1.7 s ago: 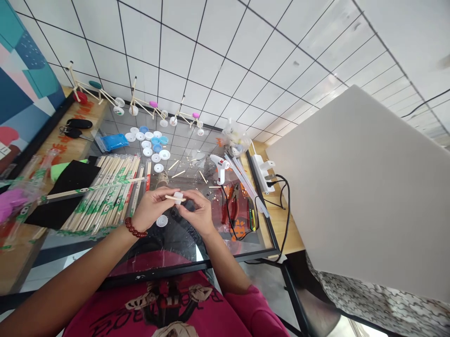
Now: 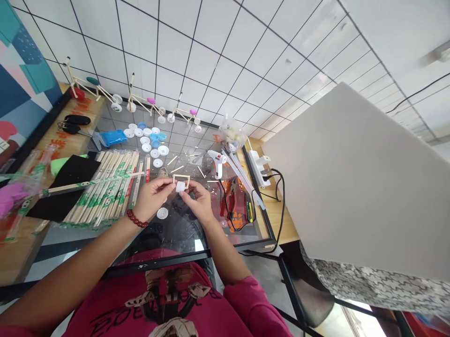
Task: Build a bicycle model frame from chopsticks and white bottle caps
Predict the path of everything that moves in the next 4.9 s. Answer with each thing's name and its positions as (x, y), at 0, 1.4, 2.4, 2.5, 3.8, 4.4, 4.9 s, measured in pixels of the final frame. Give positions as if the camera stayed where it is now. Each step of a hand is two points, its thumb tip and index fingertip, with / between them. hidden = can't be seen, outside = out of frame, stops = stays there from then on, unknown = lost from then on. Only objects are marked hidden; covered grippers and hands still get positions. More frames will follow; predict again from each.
chopstick fork with white bottle cap wheel: (181, 183) (181, 188) (184, 186) (183, 186) (185, 183) (179, 140) (180, 143)
left hand: (179, 185)/(176, 183) (181, 189)/(177, 187) (168, 181)/(169, 177) (168, 182)/(170, 178) (163, 174)/(162, 176) (167, 177)/(166, 181) (167, 176)/(166, 179)
right hand: (179, 193)/(182, 183) (185, 189)/(182, 188) (188, 189)/(187, 187) (187, 189)/(186, 187) (189, 185)/(188, 187) (183, 142)/(181, 143) (187, 147)/(185, 147)

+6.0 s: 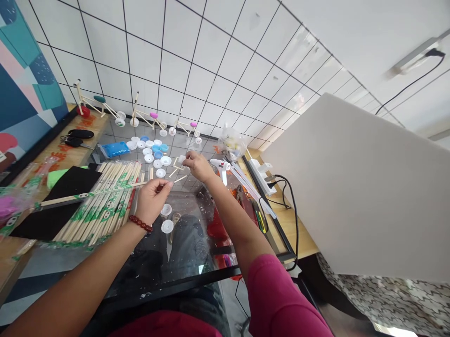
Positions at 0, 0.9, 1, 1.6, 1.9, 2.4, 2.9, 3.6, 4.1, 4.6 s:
left hand: (172, 183)/(170, 187) (172, 183)/(170, 188) (173, 183)/(170, 188) (171, 182)/(171, 185) (171, 182)/(169, 183) (156, 173)/(155, 170) (169, 185)/(163, 178) (186, 209)/(194, 210) (192, 216)/(195, 217) (177, 202)/(190, 199)
right hand: (189, 163)/(183, 167) (183, 157)/(184, 153) (183, 157)/(184, 153) (182, 197)/(179, 195) (180, 197)/(178, 197) (181, 196)/(179, 197) (175, 207)/(170, 209) (187, 202)/(185, 201) (188, 198)/(190, 198) (186, 197)/(185, 199)

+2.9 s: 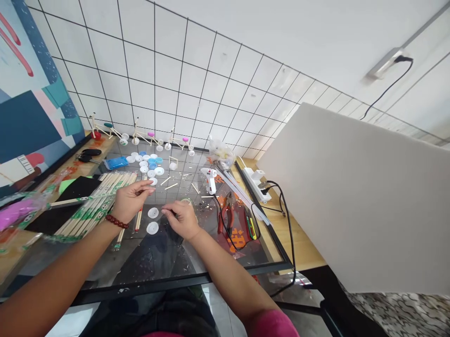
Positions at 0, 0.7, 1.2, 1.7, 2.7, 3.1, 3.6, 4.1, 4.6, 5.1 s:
longer cut chopstick piece: (207, 197) (207, 197) (207, 197) (207, 197) (207, 197) (207, 197) (207, 197) (207, 197) (198, 199) (186, 202)
left hand: (155, 189)/(153, 185) (171, 211)/(179, 212) (178, 219)/(181, 220) (164, 205)/(176, 203) unknown
right hand: (162, 210)/(158, 212) (173, 205)/(173, 205) (175, 202)/(179, 203) (172, 201)/(173, 203) (158, 220)/(156, 219) (158, 218)/(156, 218) (159, 216)/(158, 216) (158, 219)/(157, 217) (207, 200)/(204, 200) (201, 199)/(198, 199)

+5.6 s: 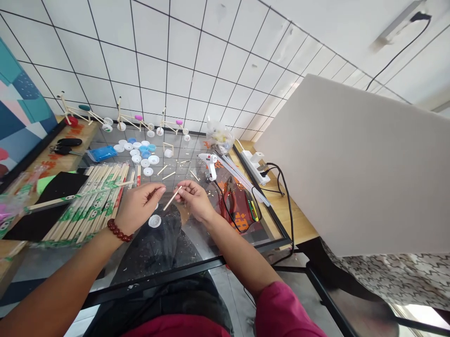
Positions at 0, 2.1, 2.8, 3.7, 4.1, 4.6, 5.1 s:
longer cut chopstick piece: (172, 198) (166, 190) (165, 198) (165, 198) (165, 198) (165, 198) (163, 194)
short cut chopstick piece: (194, 175) hidden (168, 188) (169, 184) (169, 186) (165, 193) (160, 196)
left hand: (165, 190)/(166, 190) (156, 189)/(161, 188) (159, 188)/(161, 192) (159, 186)/(160, 189) (160, 187)/(161, 187) (159, 183)/(158, 188) (163, 188)/(165, 193)

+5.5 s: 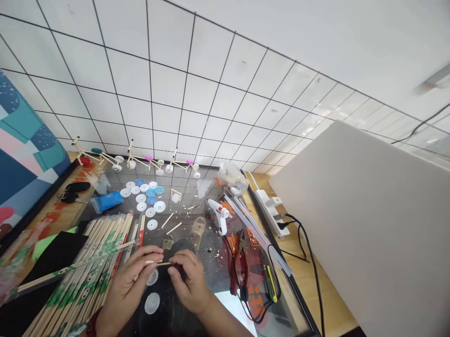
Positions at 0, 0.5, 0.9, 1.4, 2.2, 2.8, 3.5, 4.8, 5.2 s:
short cut chopstick piece: (150, 262) (157, 151) (167, 149) (163, 171) (150, 239) (150, 245) (158, 237) (156, 248) (156, 248)
left hand: (154, 266)/(162, 264) (162, 148)/(157, 150) (172, 151)/(167, 148) (163, 175)/(163, 173) (157, 247)/(153, 243) (158, 253)/(156, 248) (153, 240)/(155, 243) (146, 249)/(150, 252) (148, 248)/(150, 251)
right hand: (169, 271)/(166, 267) (168, 277)/(163, 277) (164, 278)/(161, 274) (181, 262)/(175, 259) (181, 256)/(178, 254) (177, 261)/(176, 260) (188, 252)/(184, 252) (168, 232)/(165, 230) (173, 233)/(172, 229)

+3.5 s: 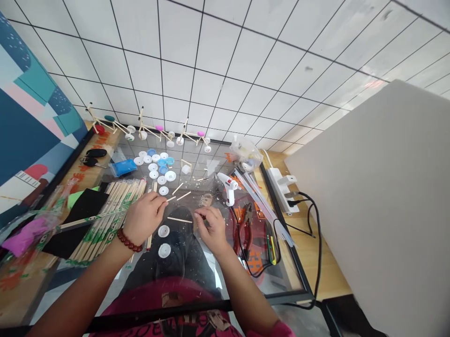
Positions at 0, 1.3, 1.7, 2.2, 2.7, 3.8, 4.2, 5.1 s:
longer cut chopstick piece: (180, 220) (180, 220) (180, 220) (180, 220) (184, 210) (185, 216) (189, 216) (217, 150)
left hand: (166, 202)/(167, 205) (160, 208)/(163, 212) (161, 208)/(163, 212) (163, 209)/(168, 211) (176, 211)/(179, 208) (177, 209)/(174, 213) (181, 219)/(183, 220) (184, 221)/(180, 231)
right hand: (197, 214)/(193, 214) (179, 197)/(177, 196) (184, 199)/(183, 195) (184, 208)/(186, 205) (188, 217)/(186, 218) (192, 215)/(189, 215) (197, 212)/(198, 209) (212, 150)/(210, 154)

